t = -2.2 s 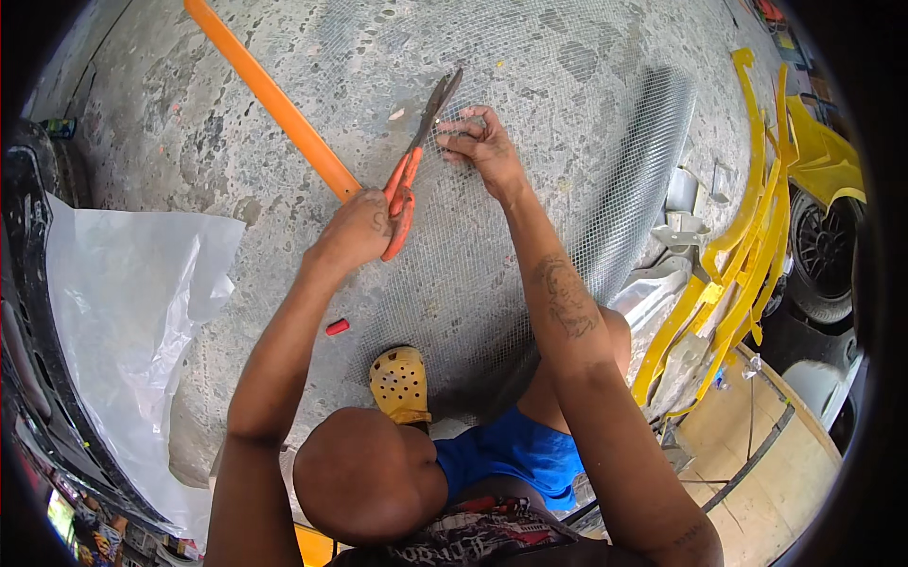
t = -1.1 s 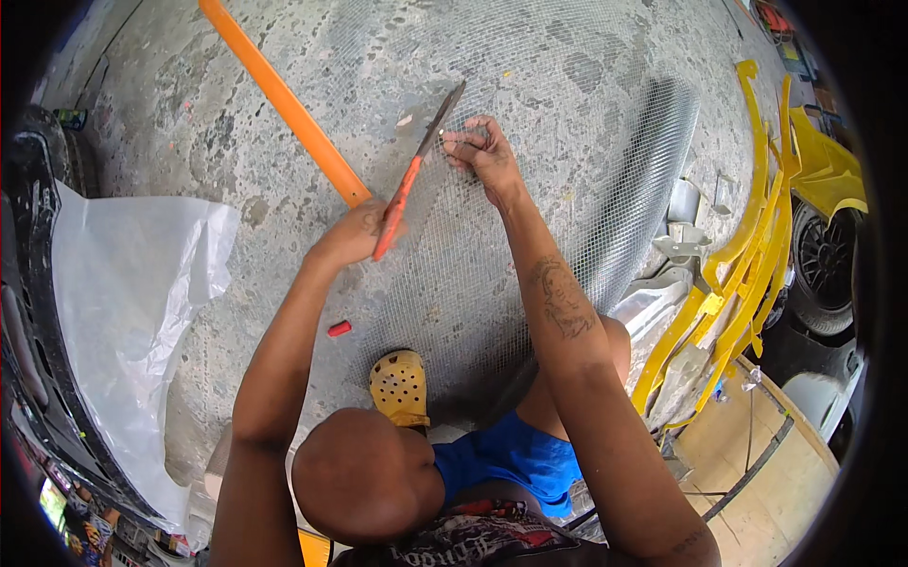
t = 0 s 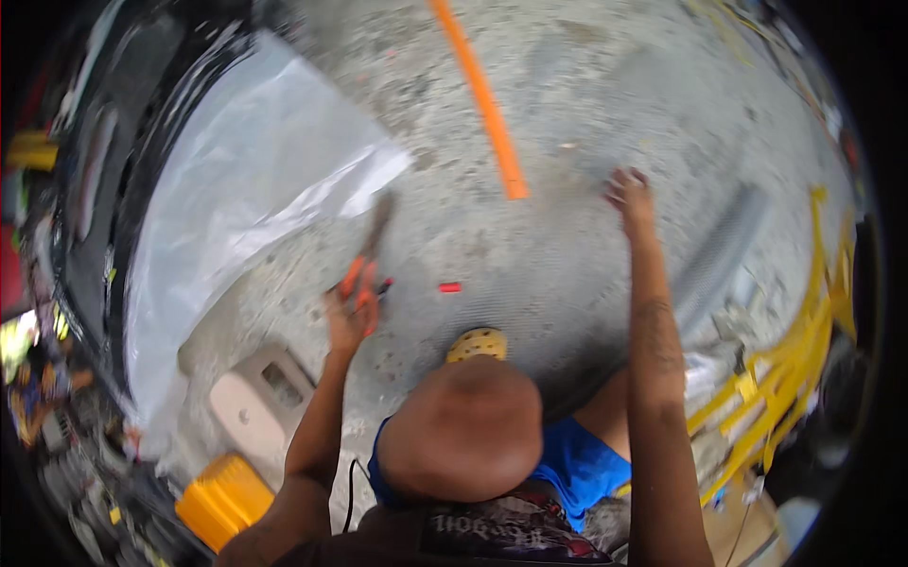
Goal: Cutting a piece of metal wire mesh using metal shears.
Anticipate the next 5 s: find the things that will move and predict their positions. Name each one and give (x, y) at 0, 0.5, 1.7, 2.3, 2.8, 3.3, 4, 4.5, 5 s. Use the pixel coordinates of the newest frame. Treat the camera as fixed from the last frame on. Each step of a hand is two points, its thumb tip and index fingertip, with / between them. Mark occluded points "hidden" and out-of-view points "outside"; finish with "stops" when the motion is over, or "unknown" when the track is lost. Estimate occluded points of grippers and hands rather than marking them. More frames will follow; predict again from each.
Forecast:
orange-handled metal shears: (369, 258) (349, 265) (342, 281) outside outside outside (664, 533) hidden hidden
left hand: (365, 299)/(347, 283) (391, 282)/(387, 262) (336, 318)/(327, 326) outside outside outside outside unknown
right hand: (618, 168)/(627, 166) (738, 335)/(746, 324) (745, 428)/(761, 402) outside outside unknown

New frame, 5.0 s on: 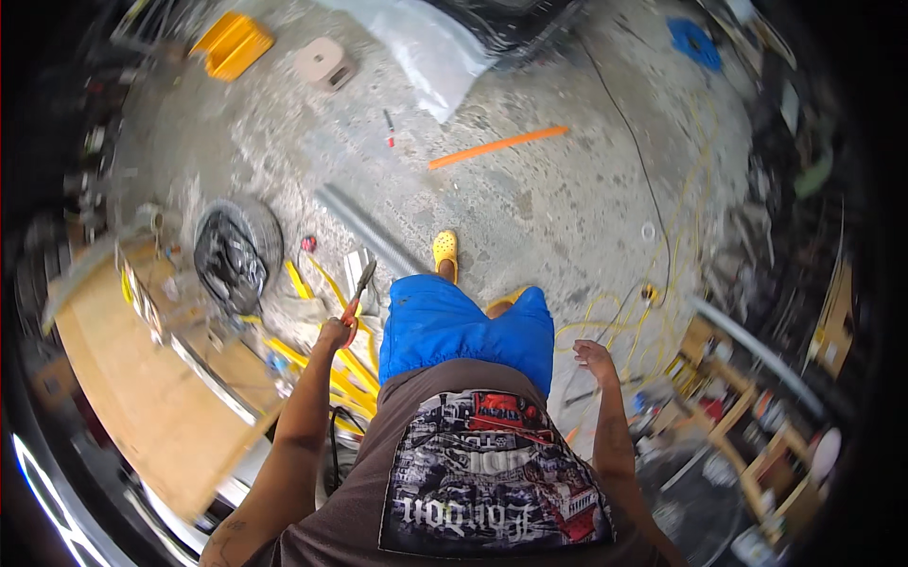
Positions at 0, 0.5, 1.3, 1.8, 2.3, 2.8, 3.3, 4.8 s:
orange-handled metal shears: (355, 299) (434, 325) (430, 244) (443, 253) (445, 247) (443, 237) stops
piece of wire mesh: hidden hidden (464, 194) (459, 195) (459, 198) (459, 203) (460, 202) (467, 214)
left hand: (359, 318)/(350, 331) (426, 347)/(421, 352) (422, 266)/(413, 254) (432, 272)/(424, 263) (432, 265)/(427, 252) (425, 248)/(423, 235) stops
right hand: (581, 349)/(578, 345) (557, 239)/(559, 237) (459, 204)/(461, 194) (461, 207)/(460, 206) stops

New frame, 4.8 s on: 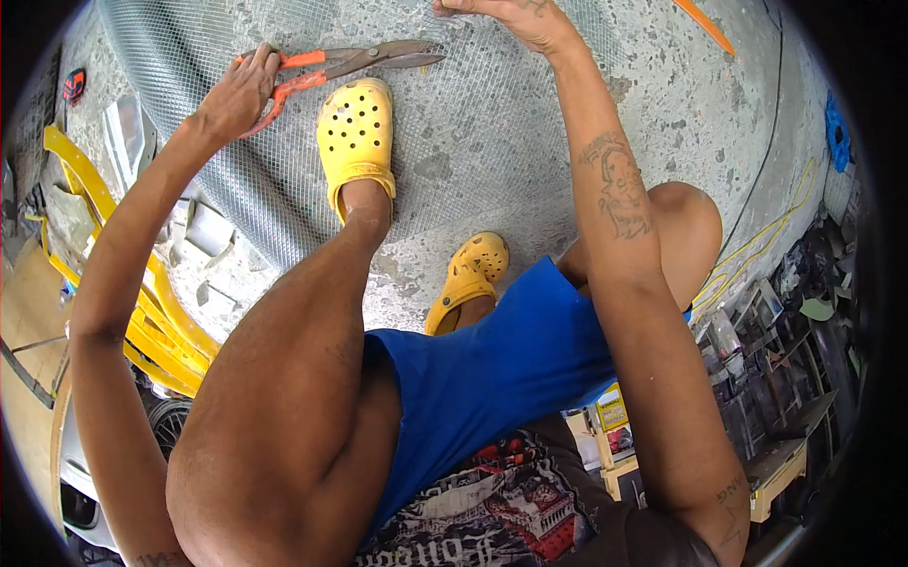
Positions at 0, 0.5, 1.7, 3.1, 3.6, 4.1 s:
orange-handled metal shears: (332, 65) (338, 79) (332, 74) (343, 78) (341, 81) (357, 90)
left hand: (267, 92)/(269, 56) (276, 117)/(273, 84) (262, 100)/(271, 75) (277, 102)/(280, 83) (285, 109)/(285, 87) (308, 134)/(297, 115)
right hand: (443, 1)/outside outside (447, 0)/outside outside outside outside

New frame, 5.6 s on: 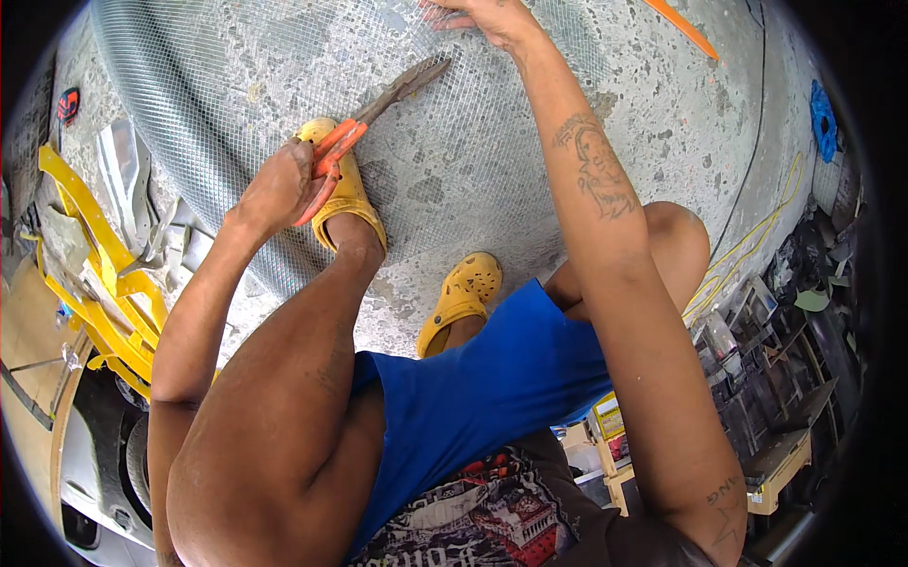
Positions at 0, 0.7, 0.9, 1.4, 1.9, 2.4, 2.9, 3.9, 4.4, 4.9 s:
piece of wire mesh: (433, 23) (431, 19) (431, 19) (431, 18) (435, 17) (435, 13) (440, 13) (458, 31) (439, 50) (438, 44)
left hand: (328, 165)/(305, 171) (326, 170)/(302, 160) (319, 165)/(301, 159) (327, 169)/(302, 157) (311, 153)/(302, 127) (322, 144)/(304, 138) (339, 155)/(313, 164) (326, 151)/(305, 146) (311, 162)/(300, 148) (316, 154)/(301, 145)

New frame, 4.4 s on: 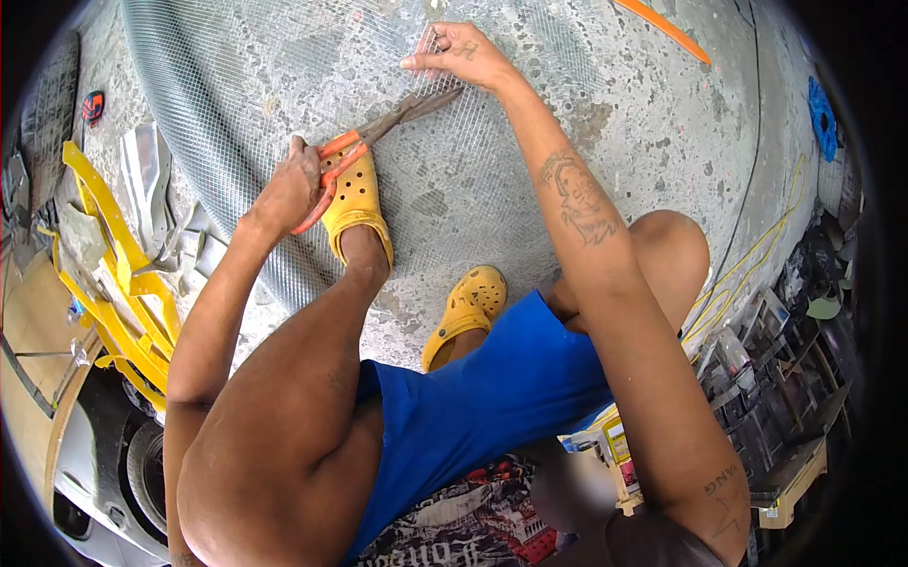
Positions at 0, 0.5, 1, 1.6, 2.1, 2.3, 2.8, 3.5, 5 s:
orange-handled metal shears: (365, 136) (369, 130) (375, 130) (374, 133) (381, 127) (380, 128) (388, 123) (391, 121) (396, 123)
piece of wire mesh: (438, 67) (436, 61) (439, 59) (441, 59) (442, 57) (440, 56) (443, 55) (447, 52) (450, 48)
left hand: (320, 173)/(310, 160) (324, 165)/(311, 157) (331, 164)/(316, 165) (331, 163)/(315, 164) (335, 161)/(323, 158) (336, 161)/(323, 160) (345, 155)/(330, 153) (352, 149)/(333, 147) (353, 161)/(334, 153)
right hand: (403, 65)/(418, 56) (406, 60)/(419, 56) (409, 60)/(424, 56) (408, 63)/(422, 55) (409, 60)/(424, 53) (409, 60)/(425, 54) (414, 56)/(428, 50) (415, 57)/(429, 51) (417, 48)/(431, 46)

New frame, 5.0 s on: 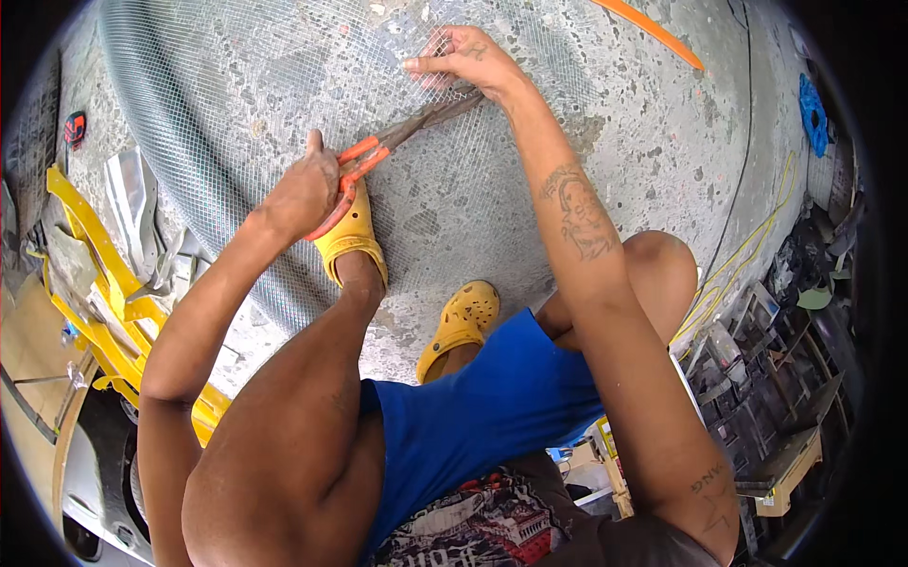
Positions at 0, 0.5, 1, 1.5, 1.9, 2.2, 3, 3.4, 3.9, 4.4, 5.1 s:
orange-handled metal shears: (386, 143) (381, 138) (382, 136) (379, 140) (380, 144) (385, 143) (384, 145) (392, 140) (396, 146) (404, 153) (357, 132)
piece of wire mesh: (441, 65) (441, 65) (442, 65) (435, 61) (439, 63) (437, 62) (438, 56) (441, 56) (453, 53) (449, 53) outside
left hand: (344, 185)/(324, 176) (340, 174)/(321, 161) (338, 168)/(321, 158) (332, 177)/(317, 170) (339, 182)/(323, 178) (344, 182)/(328, 173) (343, 185)/(327, 177) (357, 185)/(337, 171) (363, 198)/(339, 184) (373, 195)/(358, 205) (327, 188)/(309, 168)
right hand: (407, 66)/(421, 62) (408, 65)/(420, 62) (408, 66)/(419, 62) (401, 65)/(418, 59) (403, 66)/(424, 61) (402, 62)/(414, 60) (403, 59)/(416, 55) (408, 55)/(421, 48) (423, 46)/(437, 44) (417, 55)/(433, 50) outside

